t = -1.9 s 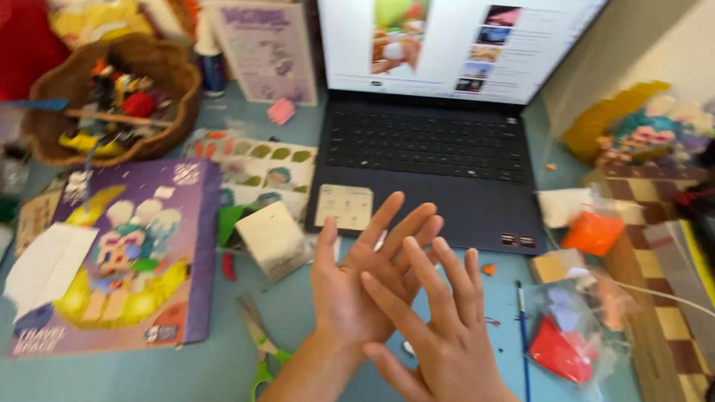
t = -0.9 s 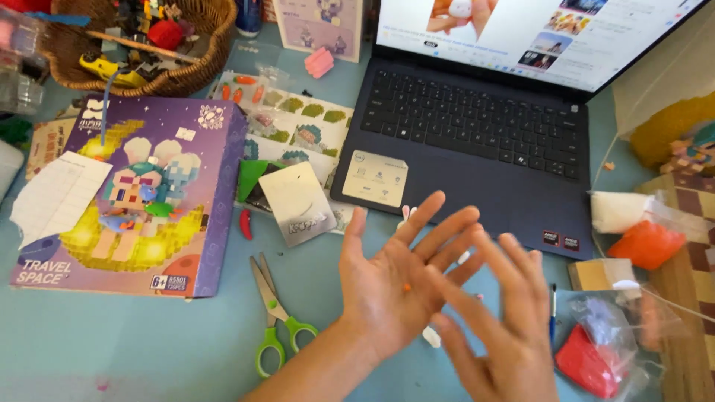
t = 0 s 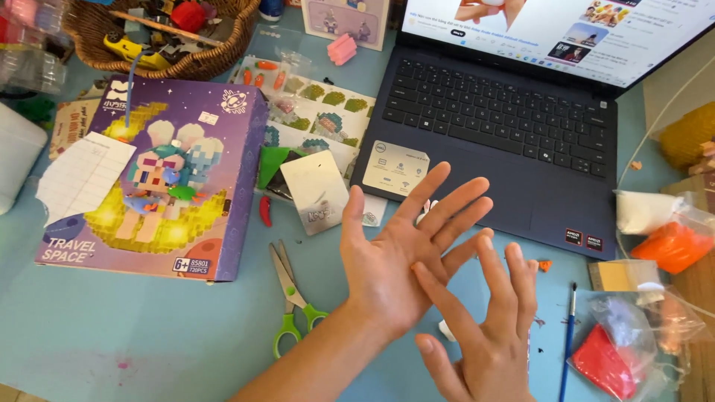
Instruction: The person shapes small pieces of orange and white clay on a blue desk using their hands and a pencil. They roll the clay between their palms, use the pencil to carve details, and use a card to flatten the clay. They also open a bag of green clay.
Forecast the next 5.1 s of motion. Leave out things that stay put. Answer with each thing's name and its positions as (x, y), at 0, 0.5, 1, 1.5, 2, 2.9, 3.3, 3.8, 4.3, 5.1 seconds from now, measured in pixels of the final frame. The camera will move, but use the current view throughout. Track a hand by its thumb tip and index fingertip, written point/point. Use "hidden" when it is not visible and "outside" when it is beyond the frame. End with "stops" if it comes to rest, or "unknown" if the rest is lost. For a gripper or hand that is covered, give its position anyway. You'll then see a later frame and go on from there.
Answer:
small orange clay piece: (421, 271) (418, 267) (415, 270) (413, 273) (416, 277) (421, 285) (425, 294) stops
left hand: (357, 187)/(450, 168) (364, 190)/(459, 175) (368, 189)/(461, 175) (361, 188)/(452, 174) (366, 193)/(460, 181) (369, 189)/(473, 183) (382, 197)/(483, 195) (386, 196)/(482, 198) (388, 196)/(486, 201) (392, 197)/(491, 203)
right hand: (423, 333)/(424, 272) (438, 344)/(441, 270) (415, 333)/(421, 265) (428, 354)/(428, 272) (408, 342)/(420, 265) (436, 300)/(439, 281) (434, 290)/(437, 282) (430, 342)/(426, 301) (443, 299)/(442, 287) (436, 297)/(435, 289)

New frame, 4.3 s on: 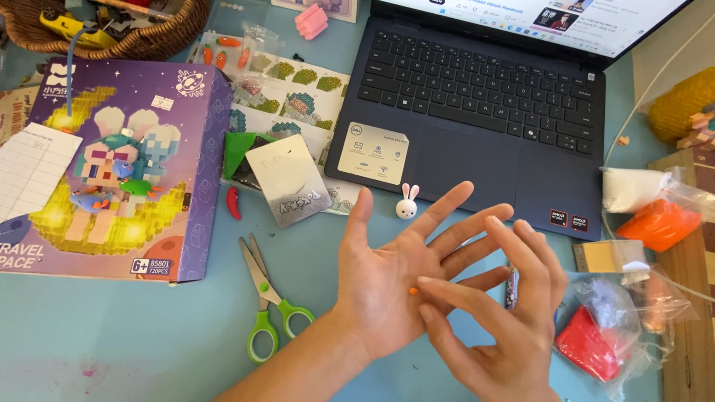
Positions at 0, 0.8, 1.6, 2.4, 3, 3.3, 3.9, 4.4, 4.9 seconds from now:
small orange clay piece: (413, 290) (415, 293) (395, 268) (402, 274) (408, 278) (411, 279) (391, 270) (385, 268) (392, 271)
left hand: (368, 185)/(475, 187) (372, 187)/(479, 189) (352, 173)/(453, 164) (356, 172)/(463, 173) (362, 185)/(458, 175) (364, 201)/(448, 174) (314, 183)/(417, 155) (307, 189)/(410, 149) (312, 184)/(416, 153)
right hand: (430, 293)/(428, 282) (423, 292)/(421, 283) (445, 316)/(447, 258) (398, 357)/(400, 276) (420, 286)/(430, 276) (414, 287)/(422, 276) (424, 332)/(426, 270) (383, 351)/(397, 271) (413, 353)/(419, 268)

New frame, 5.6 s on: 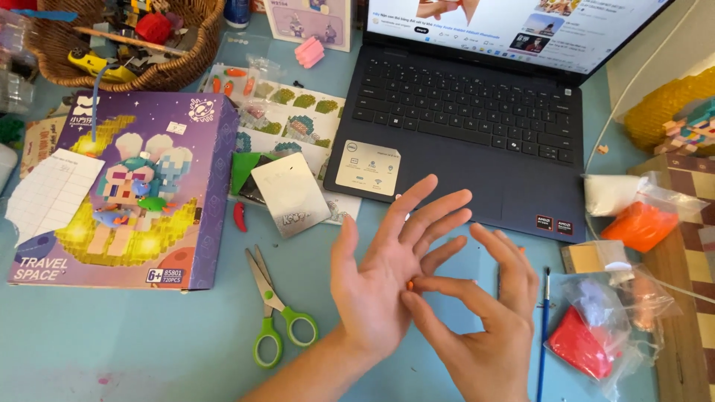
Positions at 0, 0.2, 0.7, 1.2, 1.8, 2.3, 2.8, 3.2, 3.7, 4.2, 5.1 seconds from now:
small orange clay piece: (410, 285) (408, 287) (489, 263) (503, 257) (445, 288) (438, 282) (425, 274) (397, 255) (394, 253) (389, 253) (429, 294)
purple patterned pencil: (508, 361) (508, 361) (508, 361) (508, 361) (508, 361) (508, 361) (508, 361) (508, 361) (508, 361) (522, 345) (563, 332)
left hand: (352, 217)/(437, 180) (359, 236)/(434, 185) (447, 187)/(454, 144) (477, 197)/(496, 143) (438, 292)/(440, 273) (434, 279)/(436, 273) (418, 274)/(420, 271) (388, 254)/(398, 264) (390, 258)/(395, 252) (380, 257)/(390, 254) (428, 299)/(428, 286)
right hand: (411, 292)/(419, 282) (414, 297)/(415, 283) (488, 271)/(493, 266) (505, 267)/(505, 264) (451, 288)/(434, 287) (443, 287)/(424, 281) (449, 283)/(428, 279) (579, 255)/(560, 249) (489, 316)/(506, 313) (517, 320)/(519, 327) (565, 322)/(500, 299)

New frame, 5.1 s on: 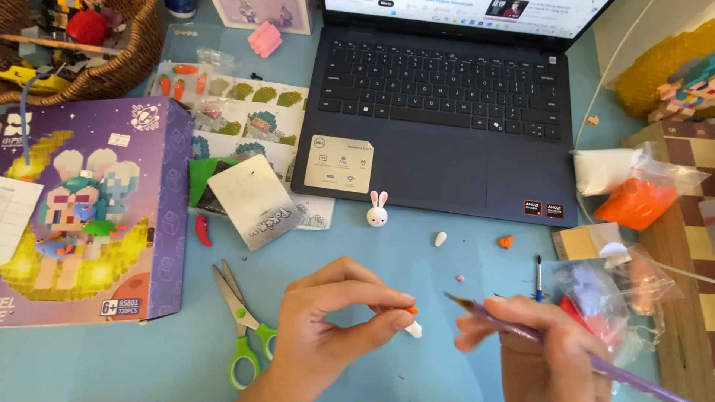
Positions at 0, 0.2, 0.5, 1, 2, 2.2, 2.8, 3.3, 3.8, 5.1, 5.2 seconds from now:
small orange clay piece: (412, 309) (412, 309) (417, 317) (421, 323) (422, 326) (421, 326) (422, 327) (424, 332) stops
left hand: (412, 315)/(410, 300) (413, 313)/(412, 299) (419, 319)/(416, 310) (419, 327)/(416, 314) (420, 329)/(417, 316) (420, 330)/(418, 318) (421, 331)/(420, 316) (423, 334)/(420, 321) (423, 335)/(420, 323) (430, 356)/(422, 314) (430, 351)/(426, 315)
right hand: (568, 331)/(495, 304) (480, 327)/(488, 311) (473, 335)/(480, 330) (468, 341)/(475, 336) (465, 340)/(469, 331) (464, 340)/(468, 334) (463, 337)/(465, 332) (462, 342)/(468, 334) stops

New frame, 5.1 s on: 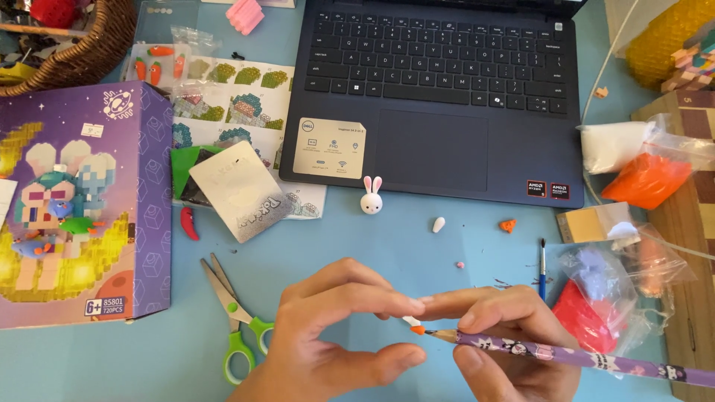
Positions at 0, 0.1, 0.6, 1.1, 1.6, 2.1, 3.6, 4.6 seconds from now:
small orange clay piece: (418, 329) (416, 329) (414, 333) (413, 334) (415, 334) (411, 333) (401, 319) hidden
purple patterned pencil: (575, 356) (575, 356) (574, 358) (577, 361) (575, 358) (575, 360) (591, 358) (521, 349)
left hand: (425, 354)/(415, 309) (425, 348)/(421, 311) (422, 337)/(418, 322) (417, 342)/(417, 326) (425, 339)/(419, 325) (427, 367)/(417, 315) (406, 319)/(412, 311) (404, 297)/(408, 302)
right hand: (460, 342)/(467, 333) (461, 340)/(465, 331) (459, 340)/(461, 333) (456, 345)/(457, 335) (458, 342)/(459, 332) (454, 343)/(456, 331) (500, 346)/(492, 329) (472, 387)/outside

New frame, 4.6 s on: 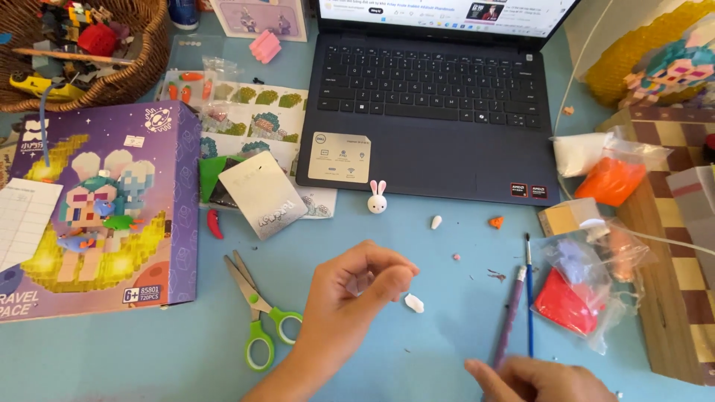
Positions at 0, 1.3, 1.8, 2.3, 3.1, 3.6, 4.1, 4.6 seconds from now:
small orange clay piece: hidden (402, 279) (404, 281) (403, 281) (406, 287) (411, 285) (416, 247) (421, 207)
purple patterned pencil: (509, 322) (511, 286) (511, 286) (511, 286) (511, 286) (511, 286) (511, 286) hidden
left hand: (408, 271)/(411, 277) (411, 279)/(403, 264) (412, 284)/(404, 267) (411, 284)/(407, 266) (414, 285)/(406, 285) (410, 280)/(409, 276) (411, 284)/(412, 271) (413, 211)/(414, 214)
right hand: (469, 363)/(499, 401) (424, 326)/(424, 280) (423, 331)/(423, 278) (429, 333)/(426, 283) (452, 305)/(430, 288) (441, 296)/(415, 280) (426, 282)/(415, 286) (457, 237)/(439, 216)

